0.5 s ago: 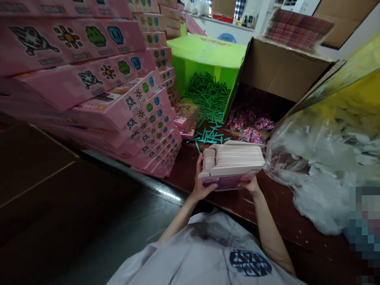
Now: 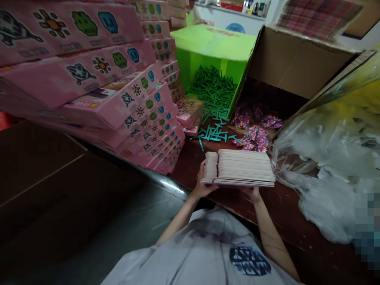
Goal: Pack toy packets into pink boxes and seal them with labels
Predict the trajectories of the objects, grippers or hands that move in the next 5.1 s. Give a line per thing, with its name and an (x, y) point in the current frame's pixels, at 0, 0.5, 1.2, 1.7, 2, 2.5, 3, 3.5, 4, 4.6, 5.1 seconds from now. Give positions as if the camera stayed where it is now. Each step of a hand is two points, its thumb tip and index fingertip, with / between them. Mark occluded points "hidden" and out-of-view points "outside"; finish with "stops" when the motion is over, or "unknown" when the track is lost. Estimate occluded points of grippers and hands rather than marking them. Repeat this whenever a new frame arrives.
stack of flat pink box blanks: (239, 169) (236, 169) (221, 174) (255, 179) (250, 167) (248, 160) (255, 163) (259, 164) (262, 160) (266, 165) (268, 166)
yellow rubber band: hidden hidden (281, 196) hidden hidden hidden (281, 201) (332, 200) hidden hidden hidden
right hand: (241, 187)/(243, 187) (250, 188)/(250, 177) (239, 184)/(249, 170) (260, 180)/(257, 169) (254, 172)/(253, 157) (274, 201)/(273, 198) (286, 196)/(284, 200) (328, 202)/(330, 176) unknown

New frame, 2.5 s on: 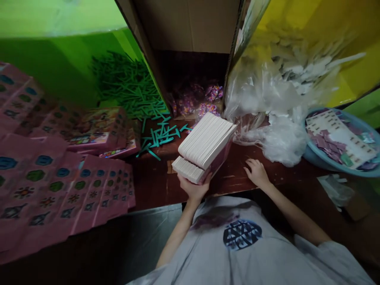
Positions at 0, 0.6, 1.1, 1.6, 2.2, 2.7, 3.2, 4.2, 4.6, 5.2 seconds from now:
stack of flat pink box blanks: (205, 147) (212, 146) (214, 146) (214, 142) (214, 148) (212, 150) (210, 153) (212, 148) (209, 147) (228, 148)
yellow rubber band: hidden (247, 165) (246, 173) hidden hidden hidden hidden hidden hidden (194, 166)
left hand: (210, 172)/(188, 167) (212, 173)/(190, 168) (213, 174)/(191, 169) (214, 174)/(192, 170) (212, 180)/(188, 168) (194, 183)/(191, 180) (184, 178)/(185, 189) (198, 185)/(195, 178) (199, 184)/(194, 178) (198, 184)/(198, 182)
right hand: (246, 165)/(245, 163) (249, 159)/(250, 162) (254, 167)/(243, 143) unknown

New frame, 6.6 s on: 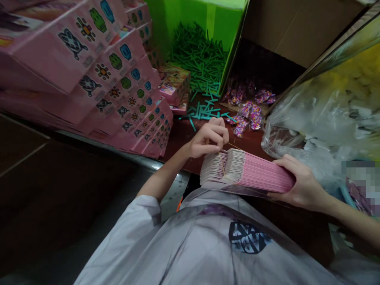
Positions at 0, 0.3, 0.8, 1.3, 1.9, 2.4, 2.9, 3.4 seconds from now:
stack of flat pink box blanks: (246, 174) (246, 174) (257, 160) (251, 158) (247, 160) (238, 166) (237, 163) (262, 157)
yellow rubber band: (224, 163) (229, 150) hidden hidden hidden hidden hidden hidden
left hand: (225, 149)/(213, 155) (235, 129)/(221, 143) (239, 172)/(225, 171) (238, 168)/(245, 160) (230, 163)/(232, 165) (224, 171)/(224, 171) (214, 179)/(210, 173) (219, 171)/(209, 148)
right hand: (265, 191)/(270, 169) (265, 191)/(271, 170) (266, 174)/(276, 158) (261, 171)/(272, 157) (256, 176)/(267, 161) (246, 176)/(253, 160) (244, 174)/(250, 157) (276, 183)/(290, 162)

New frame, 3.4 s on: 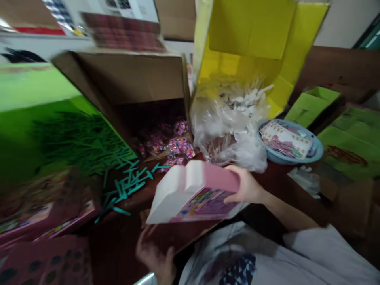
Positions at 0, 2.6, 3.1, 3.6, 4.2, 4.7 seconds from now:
bunch of teal plastic sticks: (128, 185) (128, 185) (128, 185) (131, 189) (135, 177) (107, 156)
left hand: (176, 243)/(149, 229) (167, 235)/(161, 231) (139, 218)/(131, 214) (129, 206)/(122, 204) (114, 216)/(120, 211) (117, 214)/(121, 210)

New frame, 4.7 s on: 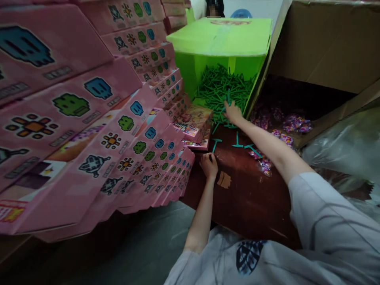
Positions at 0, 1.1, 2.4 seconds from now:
bunch of teal plastic sticks: (229, 111) (228, 98) hidden
right hand: (224, 115)/(225, 104) (223, 105)/(223, 98) (245, 144)/(241, 141)

